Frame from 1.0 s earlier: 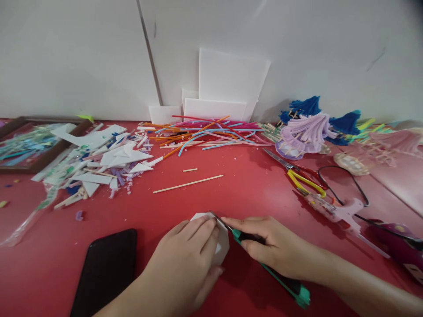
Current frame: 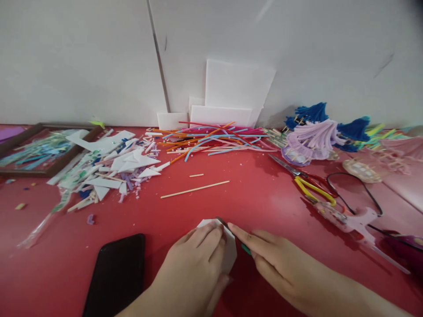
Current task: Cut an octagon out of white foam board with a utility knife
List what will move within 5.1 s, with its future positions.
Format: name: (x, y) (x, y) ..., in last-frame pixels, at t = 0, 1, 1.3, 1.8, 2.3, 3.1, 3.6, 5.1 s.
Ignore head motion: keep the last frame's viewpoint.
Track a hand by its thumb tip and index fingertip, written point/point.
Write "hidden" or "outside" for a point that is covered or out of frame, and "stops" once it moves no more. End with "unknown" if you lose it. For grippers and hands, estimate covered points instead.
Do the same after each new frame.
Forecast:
white foam board octagon: (215, 247) (214, 246) (215, 245) (215, 246) (216, 247) (216, 246) (216, 247) (212, 260)
black and green utility knife: (251, 254) (222, 227) (221, 226) (223, 227) (224, 227) (233, 233) (246, 247) (277, 224)
left hand: (232, 273)/(229, 234) (231, 275)/(228, 234) (229, 273)/(228, 235) (226, 270)/(228, 233) (216, 267)/(227, 235) (223, 267)/(228, 234) (223, 271)/(228, 236) (167, 169)/(156, 155)
right hand: (255, 252)/(226, 224) (252, 257)/(224, 229) (252, 257)/(223, 226) (251, 255)/(224, 227) (256, 258)/(227, 228) (268, 273)/(237, 239) (288, 297)/(251, 258) (268, 198)/(257, 183)

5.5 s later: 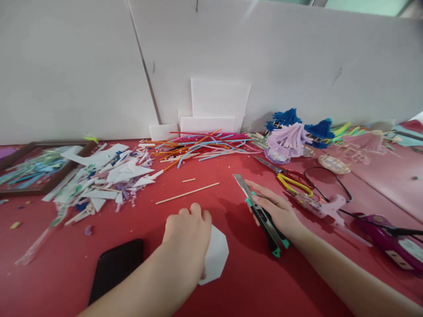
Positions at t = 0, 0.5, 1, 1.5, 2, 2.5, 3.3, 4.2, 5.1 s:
white foam board octagon: (208, 253) (205, 229) (199, 218) (199, 235) (201, 242) (202, 244) (203, 245) (203, 243) (204, 242)
black and green utility knife: (262, 217) (262, 216) (263, 217) (261, 225) (248, 248) (245, 249) (246, 248) (245, 248) (251, 253)
left hand: (194, 283)/(202, 225) (200, 225)/(196, 217) (191, 212)/(187, 196) (197, 233)/(198, 213) (213, 274)/(215, 232) (208, 263)/(216, 232) (216, 272)/(216, 232) (210, 264)/(215, 234) (214, 262)/(215, 233)
right hand: (251, 195)/(243, 182) (250, 195)/(243, 183) (251, 195)/(245, 183) (249, 214)/(238, 191) (240, 246)/(219, 219) (239, 251)/(212, 225) (239, 248)/(210, 224) (237, 250)/(209, 224) (241, 252)/(213, 224)

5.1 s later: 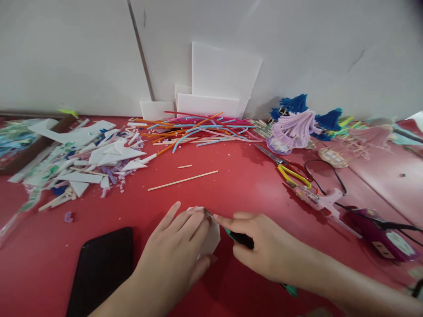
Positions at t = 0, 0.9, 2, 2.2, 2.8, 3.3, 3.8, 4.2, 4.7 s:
white foam board octagon: (200, 232) (199, 234) (193, 251) (193, 251) (193, 251) (196, 248) (202, 210) (204, 211) (213, 210)
black and green utility knife: (248, 244) (274, 263) (256, 207) (257, 206) (257, 206) (257, 206) (252, 204) (261, 223) (257, 225)
left hand: (209, 251)/(212, 222) (211, 246)/(214, 221) (206, 224)/(206, 225) (205, 218)/(207, 223) (126, 163)/(127, 165) (195, 258)/(192, 224) (204, 197)/(195, 180) (204, 197)/(195, 188) (205, 201)/(194, 184)
right hand: (238, 242)/(209, 214) (270, 264)/(232, 234) (245, 194)/(234, 173) (245, 194)/(234, 173) (244, 195)/(234, 172) (244, 196)/(234, 173) (242, 190)/(237, 175) (237, 198)/(240, 210) (232, 204)/(242, 215)

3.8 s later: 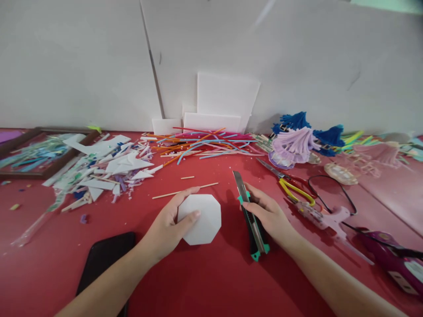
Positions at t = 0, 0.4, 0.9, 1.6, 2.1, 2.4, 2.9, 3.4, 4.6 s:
white foam board octagon: (200, 219) (200, 220) (209, 220) (212, 204) (212, 205) (205, 234) (190, 242) (196, 242) (196, 240)
black and green utility knife: (251, 217) (256, 237) (252, 238) (254, 233) (253, 234) (260, 246) (252, 254) (249, 255) (248, 256)
left hand: (202, 207)/(196, 191) (202, 207)/(196, 198) (203, 211)/(196, 195) (195, 202)/(190, 187) (195, 202)/(190, 187) (190, 227)/(193, 209) (196, 252)/(205, 229) (207, 252)/(216, 232) (206, 248)/(215, 230)
right hand: (241, 203)/(238, 187) (233, 209)/(237, 222) (228, 216)/(239, 227) (234, 213)/(237, 221) (232, 213)/(233, 219) (239, 218)/(237, 219) (246, 249)/(226, 227) (242, 251)/(219, 228) (242, 253)/(215, 229)

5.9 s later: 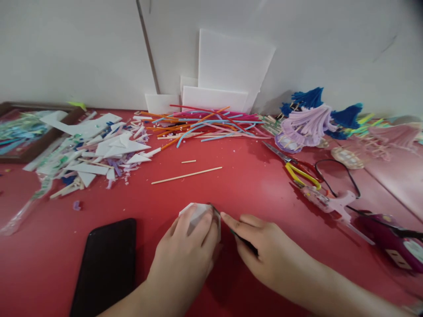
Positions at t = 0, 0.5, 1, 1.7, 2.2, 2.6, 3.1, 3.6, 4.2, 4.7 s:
black and green utility knife: (249, 245) (272, 272) (262, 242) (251, 239) (252, 239) (251, 243) (251, 246) (250, 247) (251, 249) (247, 248)
short white foam offcut: hidden (218, 208) (221, 201) (224, 200) stops
left hand: (212, 233)/(219, 217) (214, 235)/(218, 215) (214, 242)/(206, 216) (212, 248)/(220, 220) (210, 246)/(219, 218) stops
right hand: (243, 238)/(219, 214) (265, 267)/(234, 236) (251, 237)/(231, 213) (240, 235)/(218, 213) (240, 236)/(217, 213) (243, 239)/(218, 216) (241, 241)/(220, 217) stops

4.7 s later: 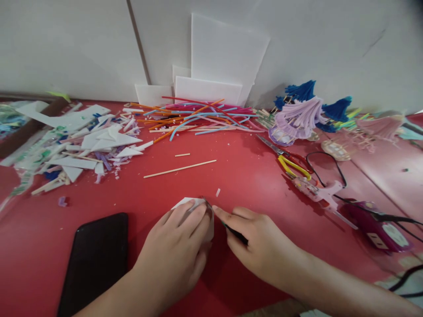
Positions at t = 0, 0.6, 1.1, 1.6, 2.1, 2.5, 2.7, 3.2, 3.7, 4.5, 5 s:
white foam board octagon: (192, 224) (192, 225) (192, 225) (192, 228) (191, 231) (191, 231) (191, 231) (191, 231) (206, 214) (210, 208) (199, 213)
black and green utility knife: (240, 238) (244, 245) (258, 263) (266, 206) (260, 197) (259, 196) (258, 196) (259, 197) (259, 195) (258, 197) (253, 221)
left hand: (201, 238)/(214, 213) (202, 239)/(213, 213) (208, 239)/(214, 211) (216, 223)/(212, 214) (218, 191)/(214, 196) (217, 190)/(214, 187) (164, 162)/(170, 167) (202, 231)/(177, 206) (202, 205)/(193, 185) (201, 221)/(192, 181) (206, 234)/(218, 211)
right hand: (233, 233)/(211, 210) (237, 239)/(213, 213) (249, 255)/(222, 224) (256, 201)/(245, 179) (250, 182)/(243, 162) (248, 183)/(244, 162) (247, 184)/(242, 164) (248, 184)/(243, 163) (249, 182)/(242, 163) (247, 184)/(242, 165) (240, 215)/(225, 195)

